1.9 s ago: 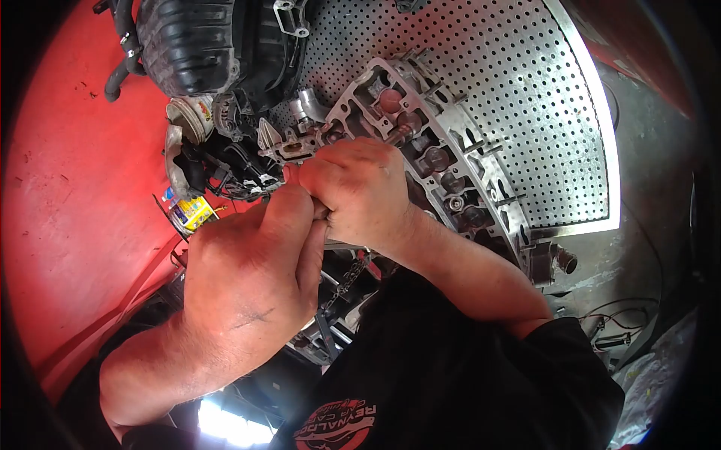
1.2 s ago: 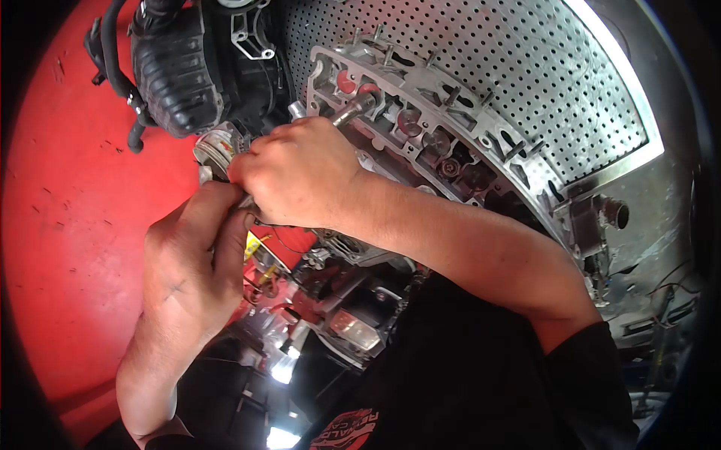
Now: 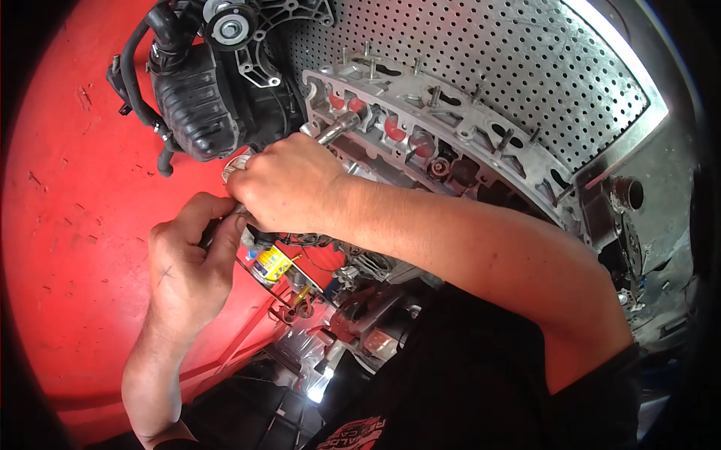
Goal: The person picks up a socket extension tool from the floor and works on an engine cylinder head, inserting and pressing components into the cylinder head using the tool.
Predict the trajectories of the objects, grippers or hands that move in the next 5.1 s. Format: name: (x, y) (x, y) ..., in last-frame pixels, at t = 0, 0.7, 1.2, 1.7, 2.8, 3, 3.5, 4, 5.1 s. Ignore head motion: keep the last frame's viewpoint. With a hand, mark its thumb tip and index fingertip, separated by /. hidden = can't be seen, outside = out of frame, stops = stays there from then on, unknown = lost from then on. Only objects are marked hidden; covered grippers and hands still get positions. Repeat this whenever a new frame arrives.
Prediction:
long metal socket extension tool: (239, 210) (246, 204) (251, 203) (245, 197) (271, 244) (273, 237) (279, 229) stops
left hand: (231, 216)/(231, 213) (242, 209)/(239, 209) (246, 211)/(243, 211) (240, 203)/(235, 204) (265, 264)/(259, 258) (268, 253)/(260, 250) (273, 246)/(266, 242) (272, 241)/(261, 237) (268, 241)/(259, 241)
right hand: (253, 204)/(259, 193) (262, 202)/(263, 185) (263, 201)/(265, 185) (257, 200)/(265, 179) (286, 235)/(280, 215) (282, 233)/(277, 210) (290, 225)/(284, 204) (285, 221)/(283, 202) (285, 220)/(281, 202)

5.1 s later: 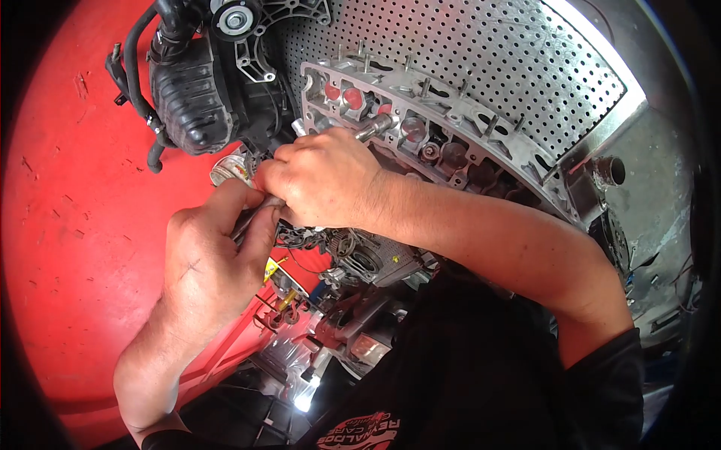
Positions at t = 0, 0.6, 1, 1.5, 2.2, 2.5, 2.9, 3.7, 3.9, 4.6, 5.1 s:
long metal socket extension tool: (274, 201) (273, 194) (284, 243) (301, 226) (302, 227) (300, 226) (303, 225) (305, 232) (315, 269) (339, 262) (343, 269)
left hand: (267, 213)/(257, 213) (264, 203)/(254, 202) (273, 254)/(266, 250) (298, 234)/(290, 234) (300, 240)/(291, 242) (298, 242)/(288, 242) (298, 240)/(290, 239) (304, 250)/(296, 249) (320, 291)/(310, 289) (346, 283)/(336, 283) (344, 288)/(336, 289)
right hand: (281, 200)/(278, 182) (276, 196)/(277, 176) (295, 235)/(290, 215) (305, 226)/(303, 205) (306, 227)/(303, 206) (304, 227)/(300, 204) (306, 225)/(301, 204) (308, 228)/(303, 209) (320, 259)/(315, 237) (340, 259)/(336, 236) (341, 256)/(339, 237)

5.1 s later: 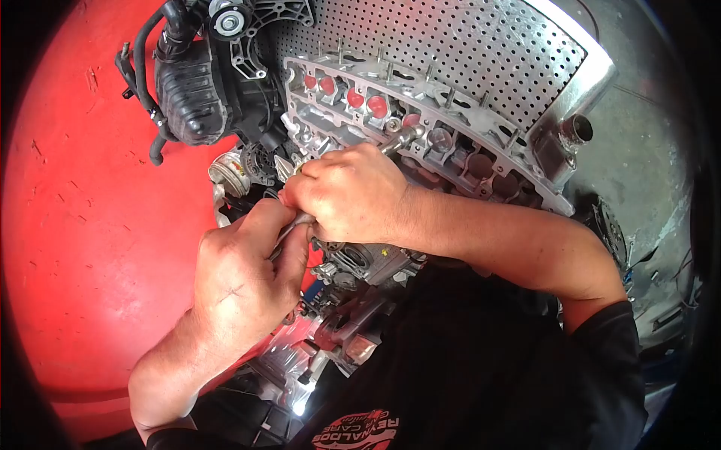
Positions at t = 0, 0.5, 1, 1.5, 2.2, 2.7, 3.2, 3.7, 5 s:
long metal socket extension tool: (303, 218) (301, 210) (303, 201) (307, 178) (333, 241) (335, 225) (337, 230) (341, 209) (355, 240)
left hand: (298, 229)/(289, 227) (297, 221)/(285, 217) (282, 217)/(279, 207) (289, 186)/(277, 181) (337, 258)/(325, 257) (330, 243)/(317, 240) (333, 246)/(320, 251) (335, 224)/(322, 218) (341, 271)/(332, 272)
right hand: (305, 213)/(304, 195) (303, 210)/(303, 189) (305, 200)/(309, 184) (293, 187)/(298, 165) (340, 226)/(346, 212) (342, 220)/(339, 202) (340, 219)/(339, 202) (335, 213)/(347, 185) (329, 212)/(362, 204)

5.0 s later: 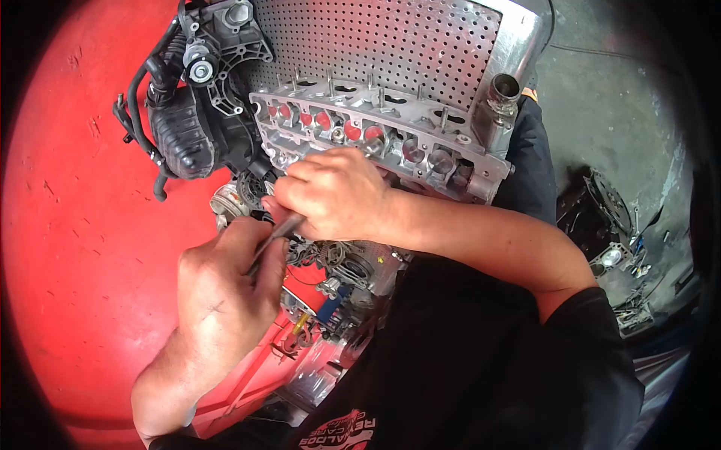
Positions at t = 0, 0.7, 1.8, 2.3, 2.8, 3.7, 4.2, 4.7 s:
long metal socket extension tool: (290, 224) (287, 201) (284, 196) (313, 232) (320, 231) (337, 238) (332, 234) (330, 225)
left hand: (274, 245)/(265, 245) (265, 214)/(256, 217) (268, 210)/(254, 218) (299, 252)/(292, 252) (305, 250)/(291, 256) (314, 275)/(311, 265) (307, 266)/(302, 259) (305, 260)/(300, 253)
right hand: (273, 207)/(299, 197) (277, 205)/(288, 184) (277, 200)/(290, 180) (309, 216)/(323, 204) (314, 217)/(329, 204) (330, 214)/(347, 209) (329, 208)/(346, 202) (317, 202)/(355, 201)

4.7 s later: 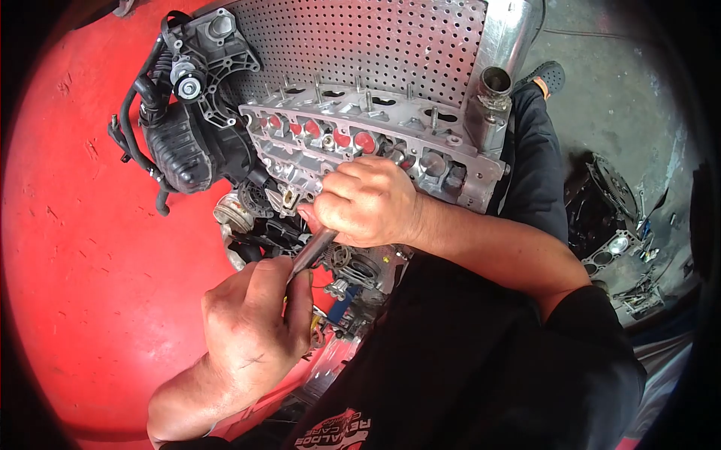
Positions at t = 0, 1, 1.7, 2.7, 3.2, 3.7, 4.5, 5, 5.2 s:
long metal socket extension tool: (320, 240) (320, 236) (324, 246) (349, 258) (350, 256) (351, 251) (319, 245) (320, 249) (325, 246)
left hand: (297, 277)/(290, 272) (294, 272)/(288, 264) (302, 279)/(293, 276) (329, 297)/(321, 296) (325, 290)/(318, 299) (328, 292)/(315, 304) (305, 265)/(296, 249) (315, 268)/(304, 255) (311, 265)/(305, 256)
right hand: (307, 216)/(346, 213) (307, 205)/(349, 208) (316, 219)/(341, 215) (333, 225)/(372, 227) (339, 217)/(376, 219) (339, 218)/(373, 215) (339, 220)/(342, 209) (341, 227)/(335, 213) (344, 225)/(340, 209)

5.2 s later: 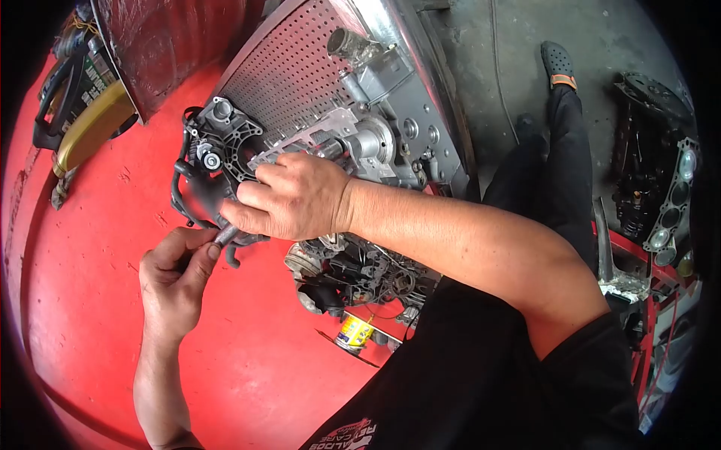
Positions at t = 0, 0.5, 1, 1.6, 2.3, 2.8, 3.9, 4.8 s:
long metal socket extension tool: (229, 233) (233, 237) (231, 235) (233, 240) (251, 275) (336, 314) (344, 304) (337, 299)
left hand: (213, 244)/(215, 240) (218, 252)/(218, 247) (217, 249)/(218, 250) (219, 251)/(221, 252) (242, 295)/(239, 289) (330, 332)/(327, 326) (337, 321)/(336, 319) (330, 316)/(331, 314)

